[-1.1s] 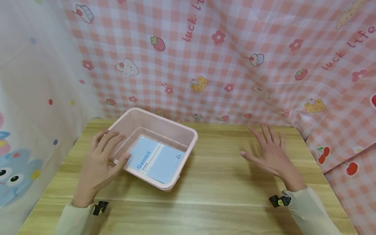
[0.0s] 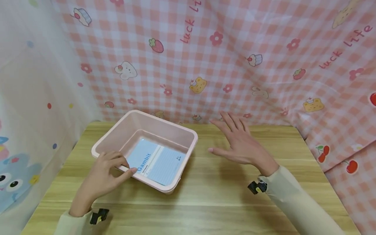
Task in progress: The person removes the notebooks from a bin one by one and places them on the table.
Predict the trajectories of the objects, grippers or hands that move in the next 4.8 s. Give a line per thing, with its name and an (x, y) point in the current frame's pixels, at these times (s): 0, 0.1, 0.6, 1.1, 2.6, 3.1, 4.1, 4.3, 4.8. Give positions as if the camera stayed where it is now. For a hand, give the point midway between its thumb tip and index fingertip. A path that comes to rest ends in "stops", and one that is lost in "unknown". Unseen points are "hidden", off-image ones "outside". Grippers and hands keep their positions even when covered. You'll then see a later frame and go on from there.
right hand: (208, 134) (204, 133) (187, 133) (169, 134) (134, 136) (126, 142) (132, 159) (135, 161) (136, 159)

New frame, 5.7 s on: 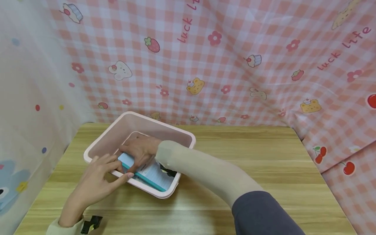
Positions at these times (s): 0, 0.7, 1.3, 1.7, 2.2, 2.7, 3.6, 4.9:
light blue Gambit notebook: (149, 164) (149, 153) (145, 144) (146, 133) (158, 118) (196, 114) (218, 140) (216, 149)
right hand: (125, 162) (122, 152) (117, 138) (117, 122) (130, 102) (173, 93) (202, 119) (198, 127)

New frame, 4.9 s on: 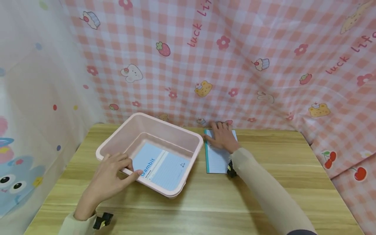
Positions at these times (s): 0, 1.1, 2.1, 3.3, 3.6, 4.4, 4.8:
right hand: (205, 129) (194, 119) (145, 124) (131, 147) (132, 153) (135, 161) (138, 167)

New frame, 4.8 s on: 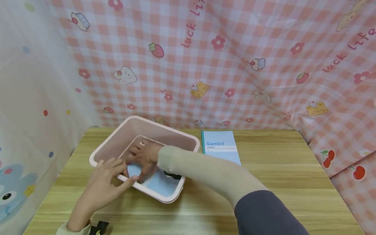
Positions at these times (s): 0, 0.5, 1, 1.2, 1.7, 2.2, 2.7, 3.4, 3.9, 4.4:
light blue Gambit notebook: (155, 171) (155, 171) (155, 170) (155, 170) (155, 169) (155, 165) (151, 157) (147, 148) (155, 137) (163, 131)
right hand: (135, 171) (136, 171) (134, 167) (133, 167) (131, 167) (129, 165) (125, 154) (123, 140) (129, 124) (137, 116)

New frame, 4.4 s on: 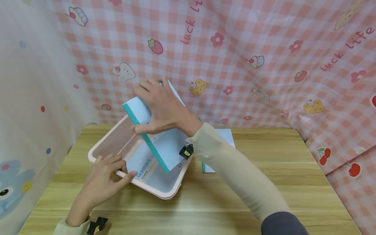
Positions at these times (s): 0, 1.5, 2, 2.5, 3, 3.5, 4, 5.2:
light blue Gambit notebook: (162, 127) (244, 136) (255, 145) (255, 148) stops
right hand: (136, 113) (224, 114) (234, 121) (234, 126) (231, 131) (233, 129) (225, 124) (178, 121)

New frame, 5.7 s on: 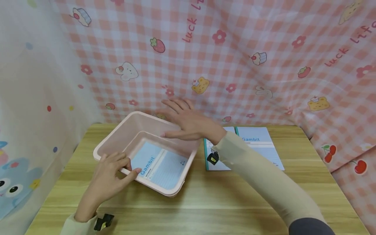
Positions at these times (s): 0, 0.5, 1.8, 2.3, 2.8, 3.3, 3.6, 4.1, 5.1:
right hand: (159, 122) (139, 124) (131, 157) (136, 162) (139, 165) (139, 165) (138, 164) (136, 162) (133, 161)

